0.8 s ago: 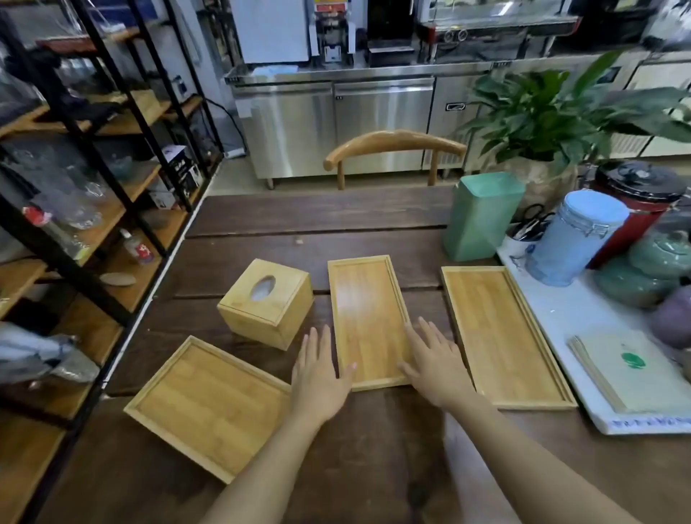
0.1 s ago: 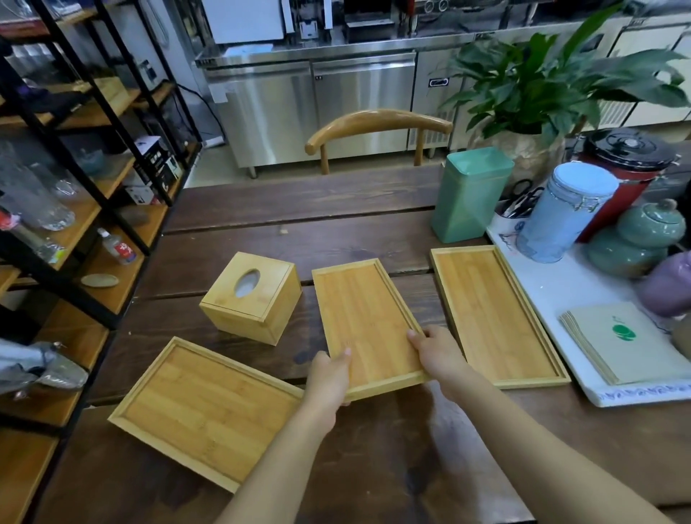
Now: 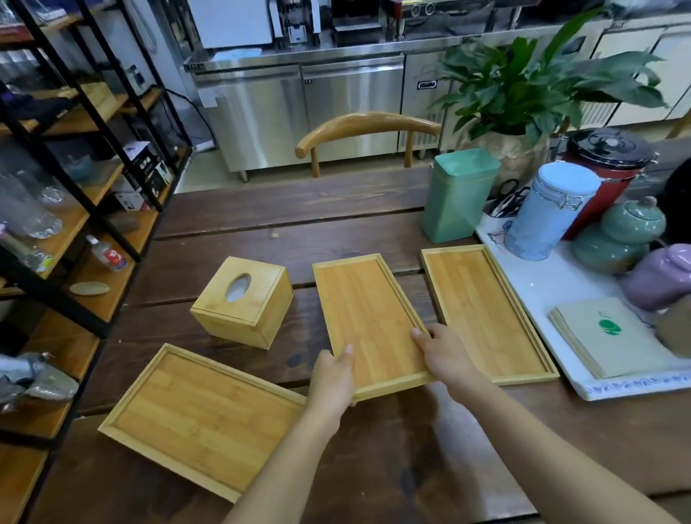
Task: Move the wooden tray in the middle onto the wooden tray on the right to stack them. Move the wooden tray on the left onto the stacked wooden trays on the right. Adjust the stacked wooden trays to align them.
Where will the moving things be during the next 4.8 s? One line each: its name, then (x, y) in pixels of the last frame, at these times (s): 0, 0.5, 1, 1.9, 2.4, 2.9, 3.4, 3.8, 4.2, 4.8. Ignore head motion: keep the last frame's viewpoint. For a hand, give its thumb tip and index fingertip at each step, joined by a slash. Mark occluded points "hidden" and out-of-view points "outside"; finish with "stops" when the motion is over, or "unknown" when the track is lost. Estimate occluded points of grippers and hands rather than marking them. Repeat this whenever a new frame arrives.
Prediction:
rectangular bamboo tray: (370, 322) (484, 315) (493, 322) (499, 319) (499, 319) (499, 319) (499, 319) (499, 319) (447, 285) (492, 313)
rectangular bamboo tray: (207, 419) (207, 419) (207, 419) (207, 426) (209, 453) (369, 310) (508, 319) (504, 316) (500, 314) (491, 304)
left hand: (345, 338)/(346, 350) (459, 336)/(449, 353) (467, 346)/(449, 347) (238, 451)/(178, 459) (177, 484)/(187, 496) (344, 339)/(342, 339) (476, 329)/(469, 337) (464, 330)/(462, 332) (474, 339)/(458, 313) (468, 332)/(447, 306)
right hand: (415, 325)/(411, 334) (535, 332)/(540, 354) (547, 344)/(555, 359) (257, 418)/(277, 383) (249, 421)/(262, 429) (421, 303)/(423, 329) (563, 339)/(556, 349) (550, 327)/(548, 347) (545, 325)/(541, 336) (533, 313)/(536, 327)

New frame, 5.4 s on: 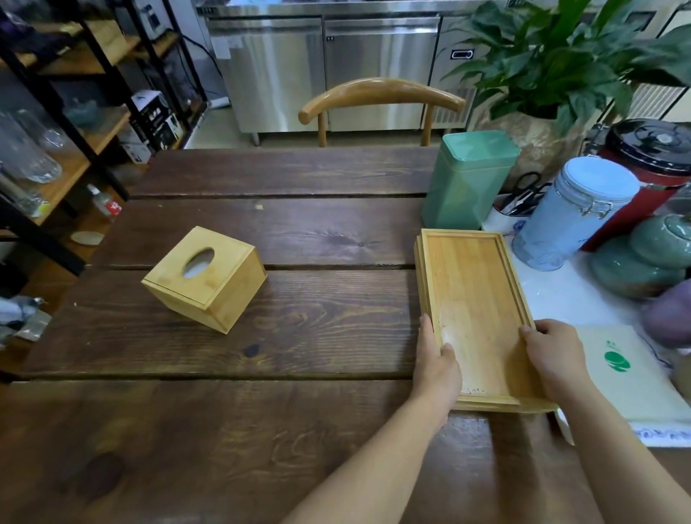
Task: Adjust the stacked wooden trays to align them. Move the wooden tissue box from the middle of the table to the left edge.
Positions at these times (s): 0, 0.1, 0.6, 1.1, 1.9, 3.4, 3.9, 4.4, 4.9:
rectangular bamboo tray: (478, 323) (477, 324) (476, 323) (476, 323) (479, 320) (430, 326) (430, 326) (430, 326) hidden
rectangular bamboo tray: (478, 313) (477, 314) (477, 313) (477, 312) (481, 313) (432, 316) (432, 316) (432, 316) hidden
rectangular bamboo tray: (476, 331) (475, 331) (474, 331) (474, 332) (477, 328) (427, 331) (427, 331) (427, 331) hidden
wooden tissue box: (204, 278) (204, 278) (204, 278) (204, 278) (204, 278) (205, 277) (198, 311) (5, 463) outside
left hand: (445, 341)/(426, 307) (445, 340)/(426, 308) (446, 351)/(429, 310) (461, 341)/(432, 312) (453, 408)/(453, 374) (172, 263)/(179, 272) (185, 311)/(187, 298) outside outside
right hand: (524, 324)/(519, 336) (525, 325)/(524, 343) (526, 328)/(532, 347) (527, 318)/(515, 328) (523, 418)/(529, 395) (237, 254)/(273, 245) (197, 318)/(218, 293) (20, 451)/(59, 378) outside

